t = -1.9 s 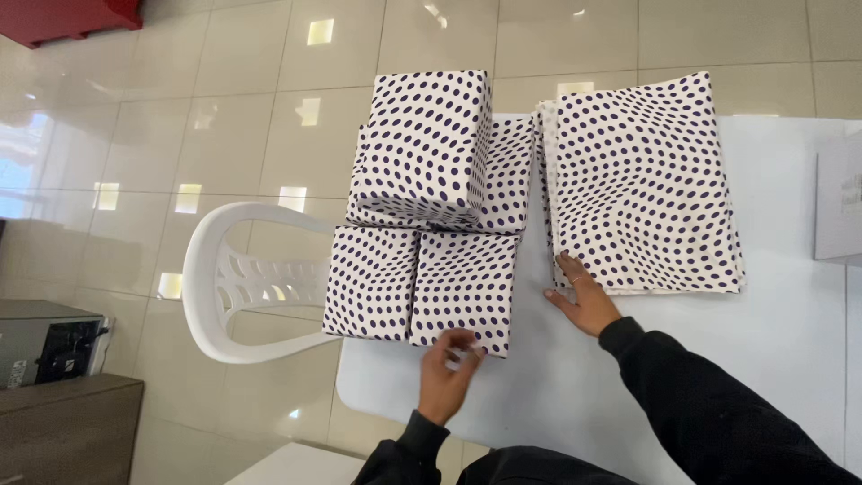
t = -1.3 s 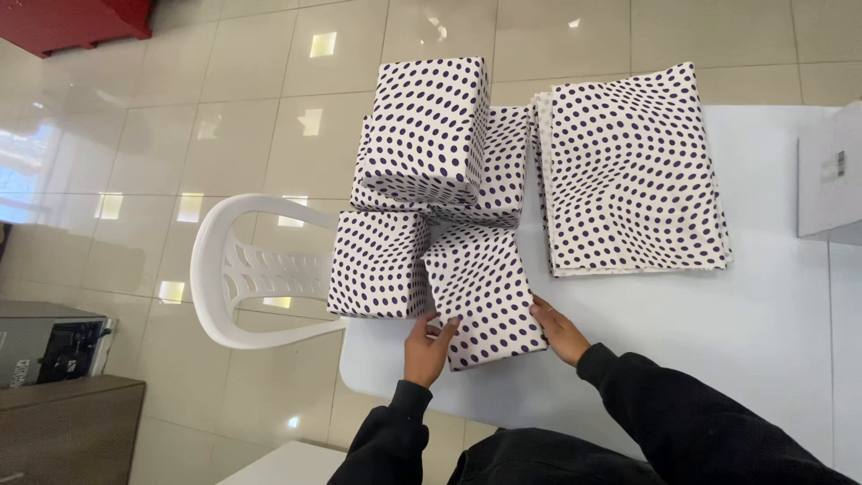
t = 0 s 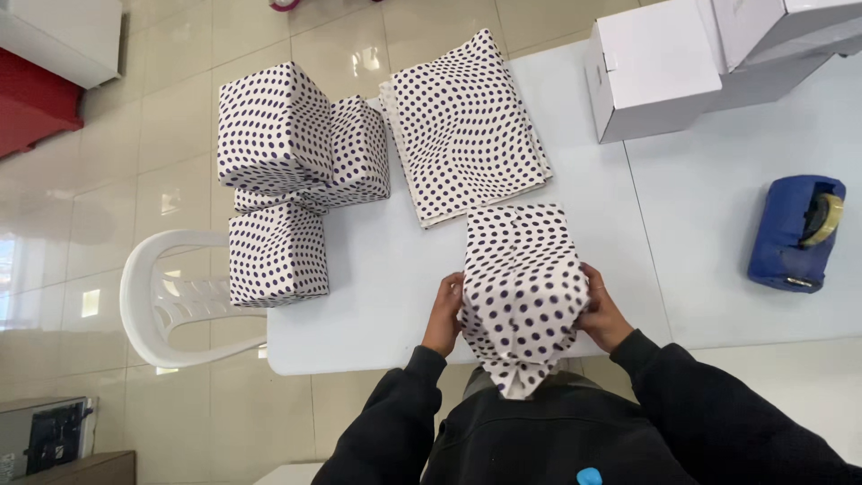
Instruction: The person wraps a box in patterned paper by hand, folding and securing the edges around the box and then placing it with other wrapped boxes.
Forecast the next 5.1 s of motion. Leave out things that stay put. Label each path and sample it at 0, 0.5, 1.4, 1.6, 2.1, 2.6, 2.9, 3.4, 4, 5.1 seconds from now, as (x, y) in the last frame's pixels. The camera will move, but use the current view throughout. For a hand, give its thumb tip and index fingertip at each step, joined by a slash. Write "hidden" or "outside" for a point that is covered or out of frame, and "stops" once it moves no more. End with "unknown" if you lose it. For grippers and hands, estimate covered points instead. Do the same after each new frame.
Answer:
white cardboard box: (523, 294) (510, 289) (479, 303) (475, 291) (475, 284) (470, 280) (471, 284) (473, 286) (475, 279) (481, 283)
polka-dot wrapping paper sheet: (523, 296) (510, 289) (477, 301) (473, 290) (472, 283) (467, 279) (469, 282) (474, 288) (482, 285) (439, 348)
left hand: (458, 284)/(464, 275) (455, 272)/(467, 257) (440, 319)/(404, 305) (426, 299)/(401, 291) (480, 354)/(443, 332) (503, 376)/(494, 348) (521, 368)/(510, 352) (535, 371)/(503, 367) (493, 383)/(529, 378) (391, 416)/(395, 438)
right hand: (576, 325)/(578, 265) (535, 389)/(541, 326) (548, 341)/(541, 321) (542, 343)/(529, 329) (516, 341)/(521, 335) (516, 338)/(516, 334) (533, 345)/(525, 339) (558, 365)/(548, 357) (554, 369)/(563, 343) (516, 287)/(523, 270)

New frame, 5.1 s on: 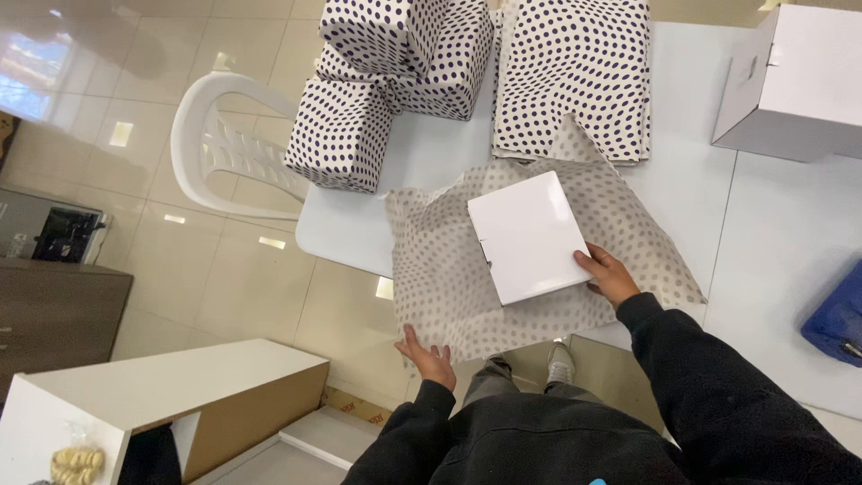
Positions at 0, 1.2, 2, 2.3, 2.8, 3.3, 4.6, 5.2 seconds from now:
white cardboard box: (529, 238) (747, 108) outside (808, 104) stops
polka-dot wrapping paper sheet: (465, 283) (579, 244) (579, 244) (579, 244) (576, 284) (569, 269) (551, 270) (548, 274)
left hand: (405, 323)/(395, 345) (701, 135)/(674, 88) outside/(812, 21) (648, 166)/(623, 139) (482, 279)/(461, 256) (542, 238)/(539, 198) (565, 203)/(564, 199) (561, 209)/(564, 204)
right hand: (573, 251)/(580, 240) (825, 174)/(826, 162) outside (636, 266)/(668, 217) (714, 351)/(762, 311) (592, 230)/(609, 205) (576, 209)/(577, 199) (573, 210)/(577, 205)

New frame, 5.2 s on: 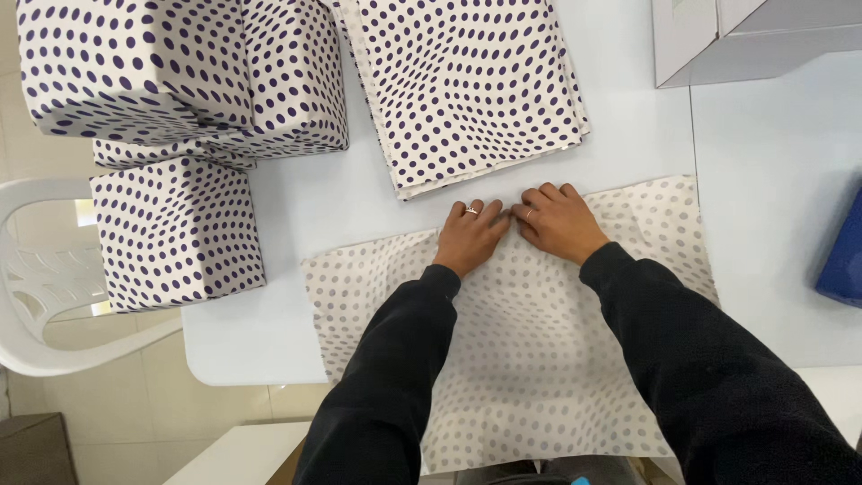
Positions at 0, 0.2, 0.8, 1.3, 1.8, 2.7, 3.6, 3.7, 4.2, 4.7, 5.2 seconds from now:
polka-dot wrapping paper sheet: (519, 330) (518, 333) (505, 338) (543, 334) (534, 316) (529, 303) (530, 297) (537, 298) (531, 332) (529, 325) (536, 334)
left hand: (504, 223)/(505, 216) (481, 232)/(484, 221) (360, 339)/(300, 346) (334, 307)/(309, 301) (360, 366)/(323, 344) (649, 313)/(688, 283) (648, 313)/(680, 242) (602, 316)/(593, 248) (355, 418)/(333, 405) (266, 338)/(275, 328) (283, 329)/(253, 318)
right hand: (519, 221)/(521, 213) (545, 214)/(548, 197) (687, 317)/(702, 307) (748, 340)/(802, 295) (731, 297)/(750, 273) (719, 295)/(720, 278) (719, 334)/(740, 316) (724, 356)/(756, 328) (760, 349)/(789, 312) (795, 240)/(801, 215) (781, 233)/(788, 213)

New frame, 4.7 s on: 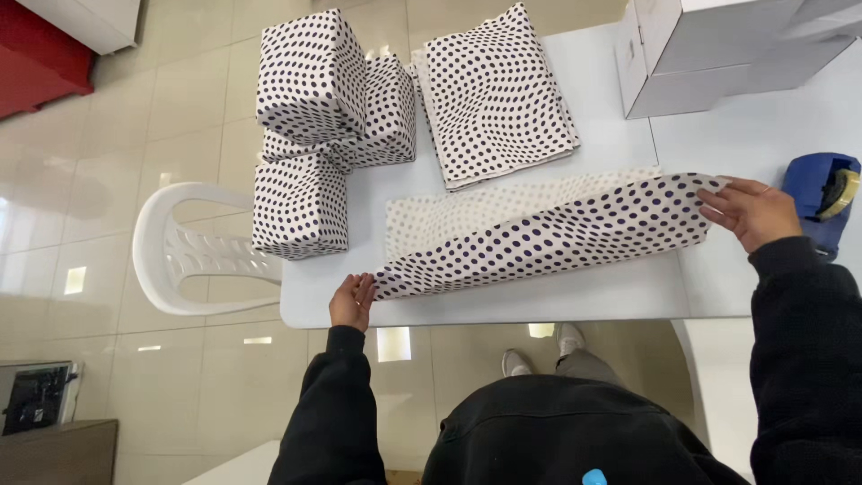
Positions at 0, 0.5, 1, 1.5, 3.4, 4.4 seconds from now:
polka-dot wrapping paper sheet: (539, 240) (543, 242) (543, 242) (545, 240) (648, 83) (558, 196)
left hand: (354, 277)/(359, 276) (373, 257)/(354, 249) (539, 294)/(532, 279) (541, 284)/(543, 273) (395, 150)/(397, 150) (439, 268)/(440, 251)
right hand: (716, 193)/(722, 182) (717, 199)/(721, 188) (747, 221)/(741, 201) (561, 280)/(558, 277) (715, 201)/(715, 209) (680, 251)/(677, 234)

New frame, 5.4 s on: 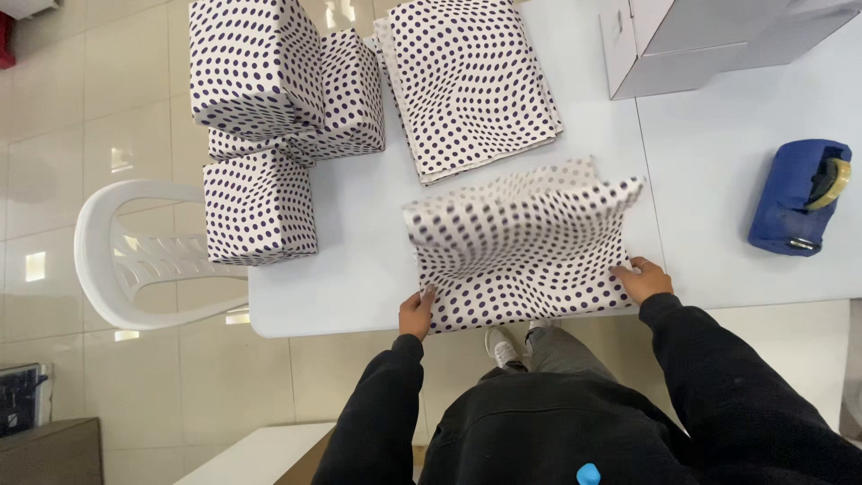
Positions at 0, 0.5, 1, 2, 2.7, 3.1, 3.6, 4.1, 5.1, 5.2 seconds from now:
polka-dot wrapping paper sheet: (523, 253) (520, 245) (514, 248) (517, 245) (513, 241) (519, 237) (522, 242) (542, 237) (476, 79) (474, 76)
left hand: (432, 290)/(433, 292) (439, 302)/(435, 298) (424, 296)/(426, 300) (439, 315)/(436, 318) (496, 300)/(491, 277) (504, 305)/(493, 278) (517, 329)/(501, 281) (503, 283)/(519, 263) (420, 110)/(402, 108) (420, 107)/(398, 106)
right hand: (616, 267)/(628, 263) (619, 254)/(627, 258) (615, 249)/(624, 254) (619, 241)/(634, 253) (614, 234)/(630, 250) (534, 296)/(544, 257) (636, 318)/(669, 266) (705, 282)/(747, 253) (546, 117)/(552, 101) (545, 111)/(550, 90)

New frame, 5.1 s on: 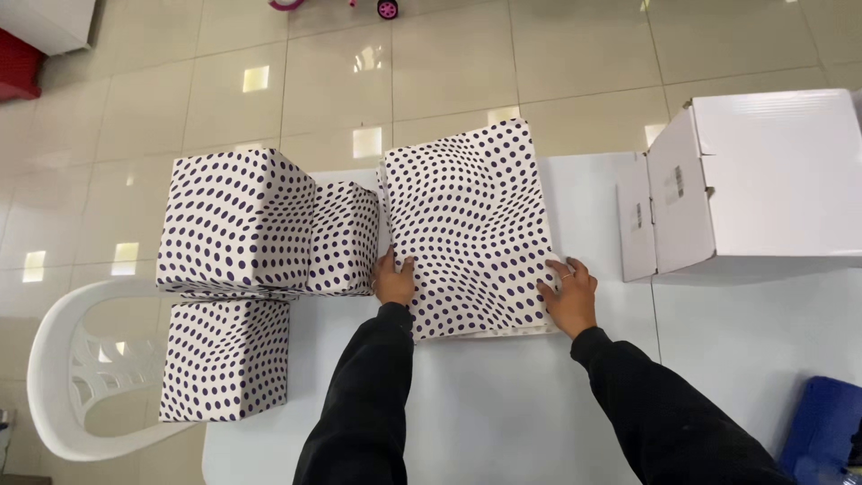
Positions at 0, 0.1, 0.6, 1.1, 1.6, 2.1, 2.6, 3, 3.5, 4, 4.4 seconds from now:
polka-dot wrapped box: (224, 360) (224, 360) (224, 360) (242, 370) (338, 446) (461, 456) (461, 472) (461, 470) (460, 474) (454, 480) outside
left hand: (408, 254)/(390, 244) (408, 252)/(387, 244) (323, 393)/(295, 375) (227, 389)/(199, 377) (295, 469)/(293, 429) outside/(388, 459) (446, 469)/(423, 430) (444, 436)/(434, 428) (454, 449)/(463, 439) (463, 460)/(462, 454) (468, 480)/(469, 476)
right hand: (539, 284)/(547, 265) (539, 280)/(546, 255) (510, 323)/(533, 295) (308, 412)/(330, 374) (391, 435)/(404, 400) outside/(529, 470) outside/(496, 452) outside/(492, 447) outside/(481, 435) (514, 482)/(484, 440) (512, 475)/(485, 438)

